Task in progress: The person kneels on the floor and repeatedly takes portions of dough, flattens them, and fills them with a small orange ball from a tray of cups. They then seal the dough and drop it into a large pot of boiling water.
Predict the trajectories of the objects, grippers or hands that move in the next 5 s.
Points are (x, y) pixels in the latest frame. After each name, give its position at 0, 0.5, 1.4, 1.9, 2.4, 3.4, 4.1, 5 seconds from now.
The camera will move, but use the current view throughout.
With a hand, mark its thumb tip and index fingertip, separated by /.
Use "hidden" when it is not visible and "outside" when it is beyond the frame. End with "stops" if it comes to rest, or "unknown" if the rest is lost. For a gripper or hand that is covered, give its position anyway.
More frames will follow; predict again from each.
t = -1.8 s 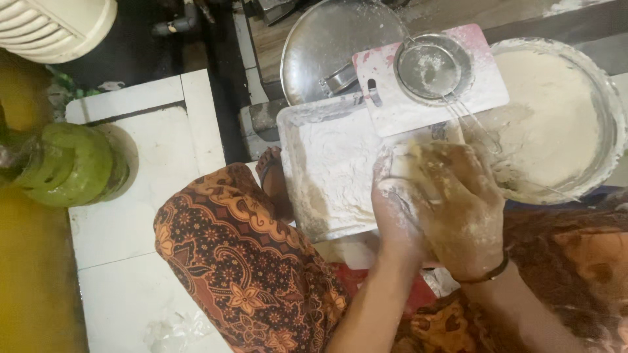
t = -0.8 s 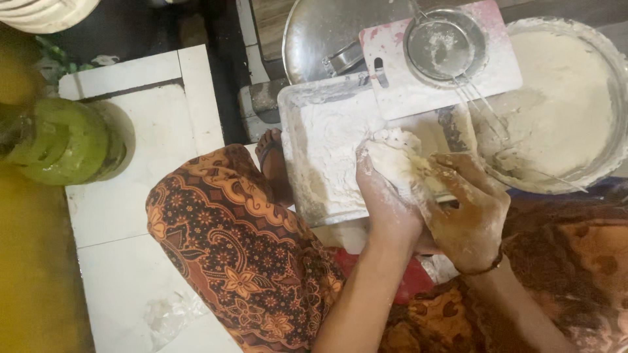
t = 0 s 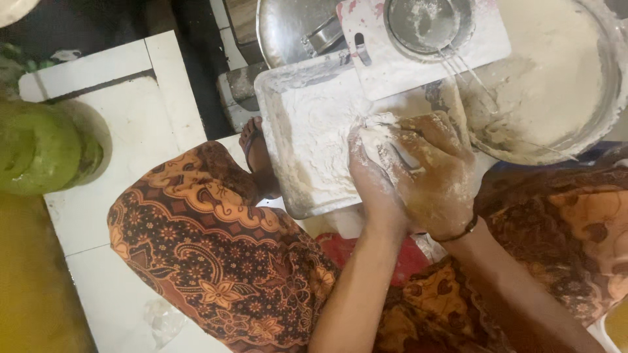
small metal mesh strainer: (428, 22) (428, 22) (424, 29) outside outside outside (427, 16) (427, 16)
white dough dumpling: (381, 144) (372, 144) (416, 22) outside outside outside hidden hidden
left hand: (360, 142)/(379, 124) (351, 127)/(364, 118) (399, 27)/(402, 25) outside (364, 28)/(357, 40) (440, 1)/(415, 6) (339, 167)/(330, 138) (360, 161)/(350, 152)
right hand: (384, 149)/(385, 143) (403, 105)/(402, 99) (420, 166)/(439, 132) outside outside outside (525, 138)/(521, 131) (450, 100)/(448, 105)

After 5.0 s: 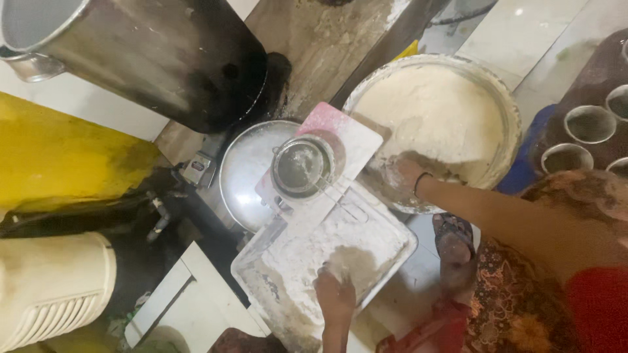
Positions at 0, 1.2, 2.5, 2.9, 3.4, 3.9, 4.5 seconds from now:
white dough dumpling: hidden (382, 179) (303, 264) (288, 276) (287, 292) (282, 297) (302, 276)
left hand: (343, 277)/(333, 271) (365, 166)/(381, 153) (281, 266)/(292, 247) (269, 292)/(278, 278) (274, 293)/(280, 277) (265, 304)/(274, 283) (282, 262)/(300, 247)
right hand: (387, 179)/(390, 181) (420, 170)/(412, 164) (413, 283)/(361, 256) (353, 251)/(344, 256) (433, 163)/(428, 153) (356, 272)/(360, 269) (306, 283)/(299, 262)

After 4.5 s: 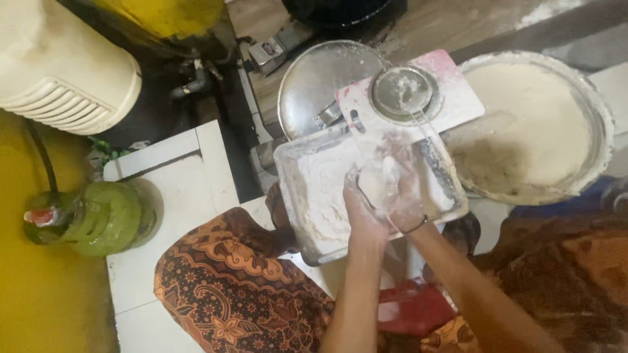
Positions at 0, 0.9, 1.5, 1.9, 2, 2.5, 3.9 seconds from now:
white dough dumpling: (376, 183) (375, 189) (333, 194) (329, 194) (344, 197) (374, 185) (379, 189)
left hand: (368, 160)/(382, 160) (357, 177)/(374, 177) (312, 184)/(325, 175) (317, 184)/(327, 182) (332, 185)/(340, 184) (357, 165)/(375, 159) (356, 174)/(373, 166)
right hand: (381, 189)/(378, 171) (401, 189)/(389, 177) (354, 203)/(355, 206) (371, 206)/(365, 200) (369, 223)/(361, 197) (381, 209)/(377, 187) (444, 213)/(412, 190)

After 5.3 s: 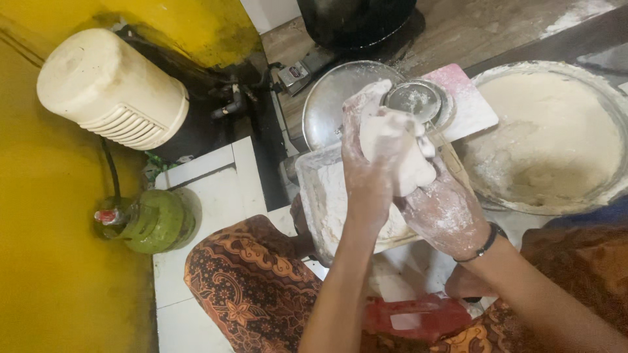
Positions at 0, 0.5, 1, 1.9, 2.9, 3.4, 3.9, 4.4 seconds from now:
white dough dumpling: (394, 147) (412, 155) (403, 184) outside outside outside outside outside
left hand: (411, 126)/(372, 105) (387, 139)/(386, 138) (395, 177)/(399, 172) outside outside outside outside outside
right hand: (432, 172)/(411, 178) (431, 186)/(441, 173) (461, 176)/(459, 165) outside outside outside outside outside

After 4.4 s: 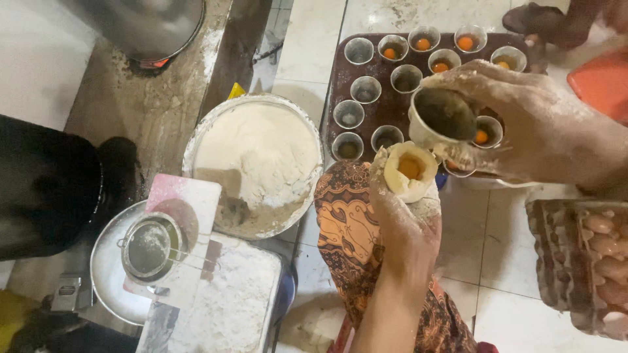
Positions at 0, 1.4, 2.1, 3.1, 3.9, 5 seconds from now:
white dough dumpling: (410, 170) outside outside outside (214, 324) outside
left hand: (381, 157)/(395, 155) outside outside/(155, 339) outside/(159, 346) (193, 340)/(196, 314) (182, 345)/(183, 328)
right hand: (444, 159)/(436, 82) (213, 352)/outside outside outside (228, 322)/(217, 310) outside

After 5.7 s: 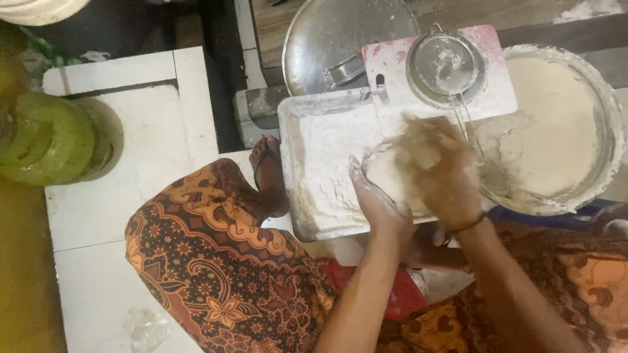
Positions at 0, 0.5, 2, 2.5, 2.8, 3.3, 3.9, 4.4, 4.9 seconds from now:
small metal mesh strainer: (444, 69) (441, 69) outside outside outside (432, 74) (448, 68) stops
white dough dumpling: (388, 174) (413, 154) outside outside outside hidden hidden hidden hidden
left hand: (358, 161)/(387, 145) (392, 121)/(417, 124) (411, 40)/(410, 44) (413, 38)/(424, 37) (414, 13)/(398, 24) (437, 76)/(432, 92) (371, 67)/(374, 64) (399, 119)/(407, 128) (330, 98)/(313, 104)
right hand: (415, 139)/(416, 138) (466, 151)/(465, 144) outside outside outside (442, 149)/(447, 129) (385, 154)/(377, 141) (371, 99)/(370, 105) (384, 159)/(396, 132)

